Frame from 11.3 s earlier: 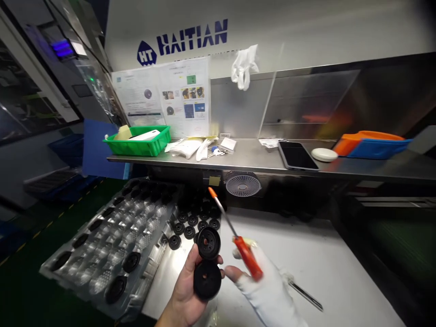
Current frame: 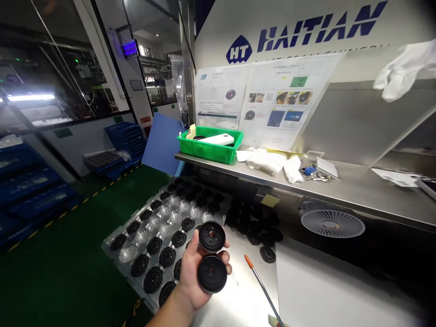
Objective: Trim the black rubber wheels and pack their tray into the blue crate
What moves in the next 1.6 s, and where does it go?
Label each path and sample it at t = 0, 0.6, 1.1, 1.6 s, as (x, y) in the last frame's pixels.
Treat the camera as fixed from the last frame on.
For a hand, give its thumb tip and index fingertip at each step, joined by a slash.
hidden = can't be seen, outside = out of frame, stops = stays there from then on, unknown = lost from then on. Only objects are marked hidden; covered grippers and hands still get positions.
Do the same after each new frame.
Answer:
red-handled trimming tool with orange tip: hidden (320, 286) (339, 310) (328, 298)
black rubber wheel: (212, 236) (274, 302) (268, 286) (277, 303)
black rubber wheel: (212, 273) outside outside outside
left hand: (199, 231)/(222, 231) (255, 283)/(286, 317) (252, 270)/(282, 288) (259, 285)/(285, 295)

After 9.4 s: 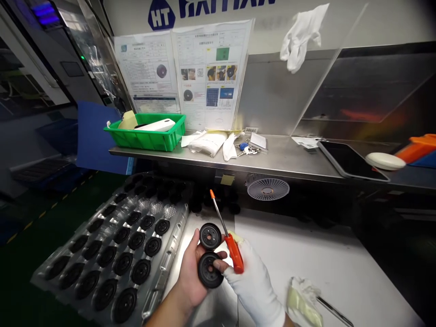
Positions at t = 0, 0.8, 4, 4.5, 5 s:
red-handled trimming tool with orange tip: (228, 238) (254, 240) hidden hidden (256, 247)
black rubber wheel: hidden hidden (196, 220) (187, 215) (211, 243)
black rubber wheel: hidden hidden (195, 242) (187, 239) (205, 271)
left hand: (202, 230)/(217, 239) (198, 228)/(213, 228) (189, 216)/(202, 220) (180, 211)/(195, 210) (199, 230)/(218, 244)
right hand: (219, 260)/(226, 235) (248, 262)/(248, 241) unknown

